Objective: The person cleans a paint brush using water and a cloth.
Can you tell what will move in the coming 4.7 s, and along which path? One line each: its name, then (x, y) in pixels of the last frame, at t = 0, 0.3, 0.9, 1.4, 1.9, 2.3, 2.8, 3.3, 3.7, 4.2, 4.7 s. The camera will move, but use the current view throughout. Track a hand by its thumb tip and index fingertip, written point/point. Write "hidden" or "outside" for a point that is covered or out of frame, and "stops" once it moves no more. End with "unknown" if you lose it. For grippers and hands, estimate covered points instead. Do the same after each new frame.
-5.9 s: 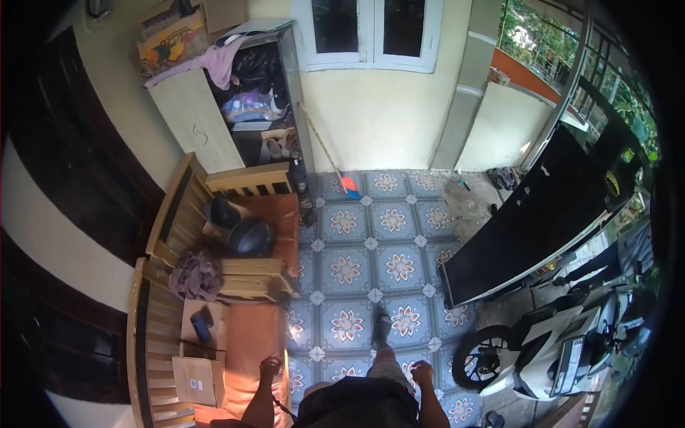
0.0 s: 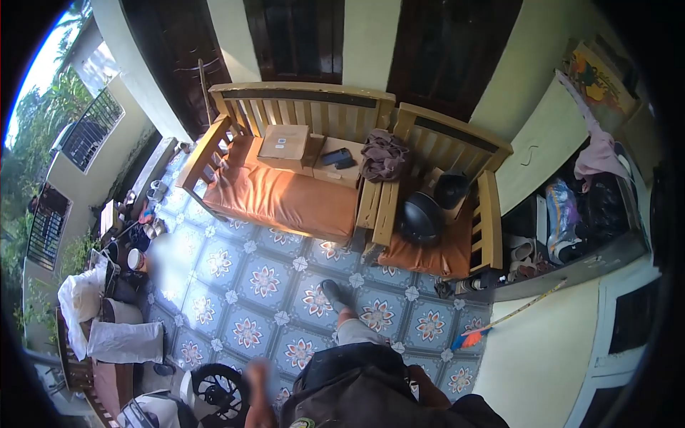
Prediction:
left hand: (268, 363)/(266, 365) (235, 340)/(246, 347) (194, 329)/(205, 332) (132, 271)/(138, 272) (122, 282)/(129, 284) (107, 284)/(113, 284) (89, 256)/(93, 255) (94, 274)/(98, 273) (93, 280)/(95, 279) (85, 276)/(84, 274) (101, 278)/(101, 276)
right hand: (404, 376)/(404, 374) (368, 259)/(368, 254) (222, 214)/(222, 212) (198, 208)/(201, 206) (161, 190)/(163, 189) (112, 220)/(114, 219) (129, 207)/(132, 206) (100, 217)/(103, 217) (98, 232)/(101, 231) (105, 238)/(109, 236) (110, 234)/(113, 233)

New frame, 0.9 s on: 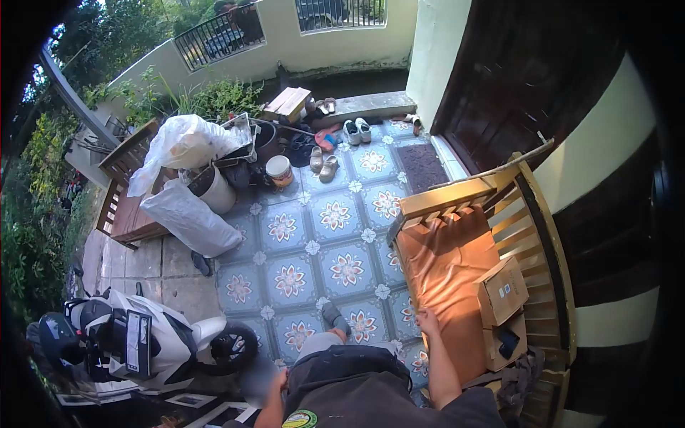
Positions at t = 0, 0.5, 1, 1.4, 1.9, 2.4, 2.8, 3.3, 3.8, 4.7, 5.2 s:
left hand: (283, 364)/(289, 372) (272, 234)/(277, 241) (247, 216)/(252, 224) (227, 190)/(234, 196) (235, 134)/(240, 138) (223, 156)/(229, 159) (216, 153)/(219, 154) (211, 138)/(213, 137) (227, 163)/(230, 162) (267, 164)/(265, 169) (277, 168)/(273, 175)
right hand: (416, 317)/(417, 311) (404, 277)/(406, 273) (382, 186)/(384, 184) (298, 145)/(301, 143) (328, 143)/(332, 145) (284, 110)/(287, 111) (268, 121)/(272, 123) (271, 140)/(277, 142) (279, 142)/(283, 143) (290, 147)/(294, 149) (288, 157)/(295, 162)

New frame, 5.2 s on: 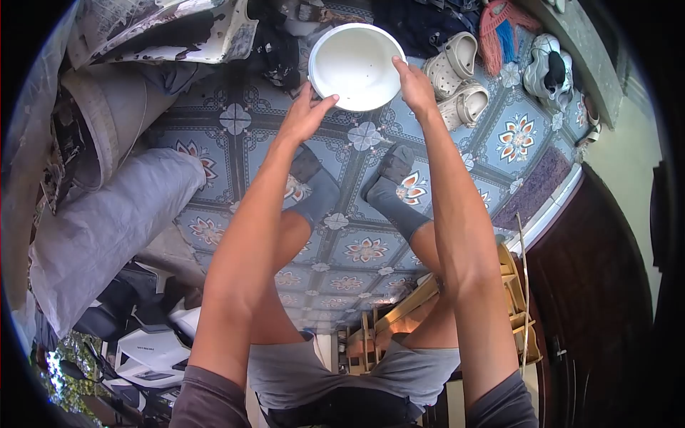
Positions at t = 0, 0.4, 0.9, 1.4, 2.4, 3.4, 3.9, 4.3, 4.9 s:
small white plastic bucket: (356, 67) (382, 74) stops
paint-stained paintbrush: (342, 16) (342, 16) (342, 16) (352, 30) (464, 291) (515, 381) (524, 390) (521, 368) (437, 422)
left hand: (334, 95)/(308, 81) (312, 50)/(311, 41) (306, 10)/(302, 6) (337, 29)/(336, 20) (464, 302)/(465, 289) outside/(467, 412) (415, 413)/(430, 366) (362, 382)/(367, 341) unknown
right hand: (396, 61)/(402, 69) (417, 118)/(426, 110) (364, 191)/(369, 164) (366, 179)/(372, 156) (544, 277)/(510, 224) (569, 384)/(566, 373) (539, 419)/(545, 414) (525, 418)/(534, 416) unknown

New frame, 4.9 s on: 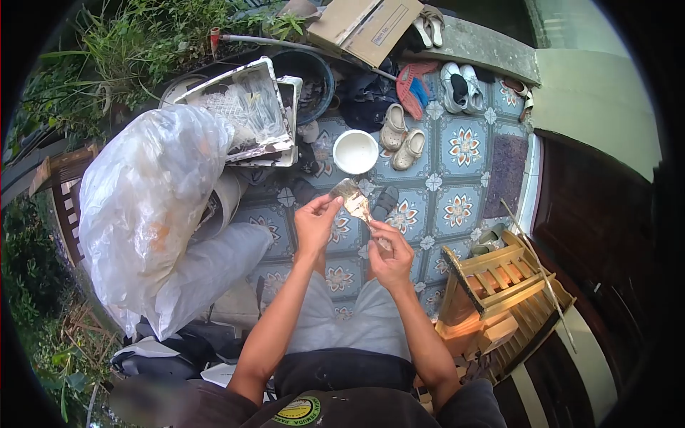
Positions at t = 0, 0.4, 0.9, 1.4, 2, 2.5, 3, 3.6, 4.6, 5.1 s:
paint-stained paintbrush: (361, 211) (358, 210) (392, 204) (358, 152) (355, 156) stops
small yellowish glass jar: hidden hidden hidden (342, 105) (342, 105) (342, 105) (372, 130) (378, 133) (345, 102) (345, 102)
flat dark scraper tool: hidden hidden hidden hidden (308, 129) (315, 121) (360, 128) (370, 124) (329, 125) (316, 126)
left hand: (342, 200)/(338, 196) (341, 192)/(338, 193) (376, 200)/(369, 206) (332, 140)/(328, 144) (324, 110)/(323, 114) (323, 117)/(323, 121) (354, 129)/(350, 129) (365, 123)/(361, 122) (332, 117)/(330, 122) (328, 108)/(326, 112)
right hand: (373, 241)/(373, 233) (363, 225)/(359, 227) (416, 212)/(412, 211) (365, 155)/(367, 153) (357, 153)/(360, 148) (356, 125)/(358, 118) (375, 138)/(373, 126) (376, 140)/(377, 129) (377, 149)/(387, 142) (380, 145)/(386, 140)

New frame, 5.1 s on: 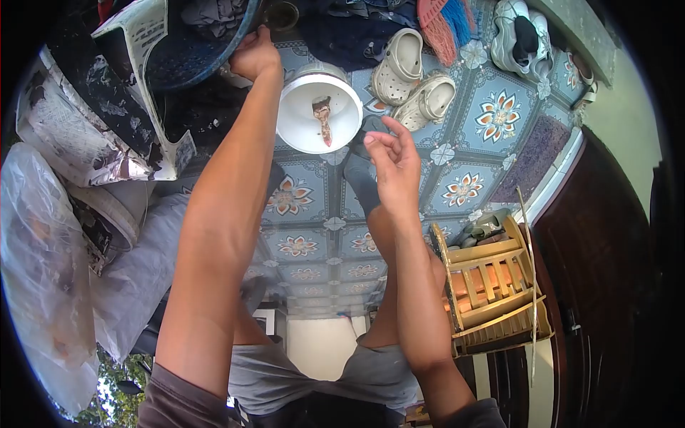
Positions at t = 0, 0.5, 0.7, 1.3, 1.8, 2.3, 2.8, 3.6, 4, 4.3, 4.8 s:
small plastic bag of white paint: hidden hidden hidden hidden hidden hidden (243, 64) (236, 90) (238, 170) (255, 266) (293, 215)
left hand: (264, 31)/(261, 38) (267, 39)/(258, 46) (268, 41)/(261, 45) (267, 34)/(255, 36) (273, 45)/(255, 46) (275, 51)/(254, 49) (236, 70)/(225, 65) (221, 109)/(223, 107) (231, 207)/(231, 204) (251, 307)/(254, 304) (289, 185)/(293, 183)
right hand: (365, 141)/(381, 122) (366, 135)/(383, 120) (361, 133)/(377, 118) (352, 129)/(361, 116) (337, 129)/(345, 118) unknown

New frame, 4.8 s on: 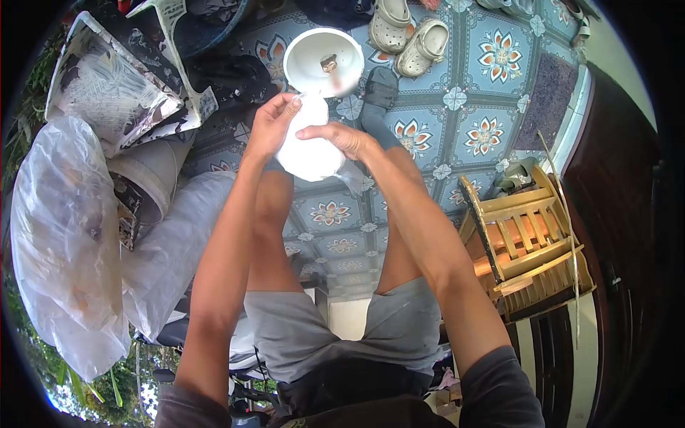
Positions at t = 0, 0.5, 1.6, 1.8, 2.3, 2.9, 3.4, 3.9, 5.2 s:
small plastic bag of white paint: (310, 142) (310, 116) stops
left hand: (300, 102)/(304, 103) (294, 88)/(296, 95) (300, 95)/(293, 99) (300, 94)/(293, 98) (299, 95)/(292, 98) (298, 89)/(293, 93) (297, 94)/(290, 97) (297, 98)/(289, 102) (300, 96)/(296, 94)
right hand: (299, 135)/(294, 137) (300, 96)/(294, 109) (303, 103)/(298, 113) (303, 102)/(297, 111) (303, 102)/(299, 110) (302, 96)/(298, 109) (302, 99)/(301, 110) (303, 103)/(302, 115) (313, 106)/(316, 113)

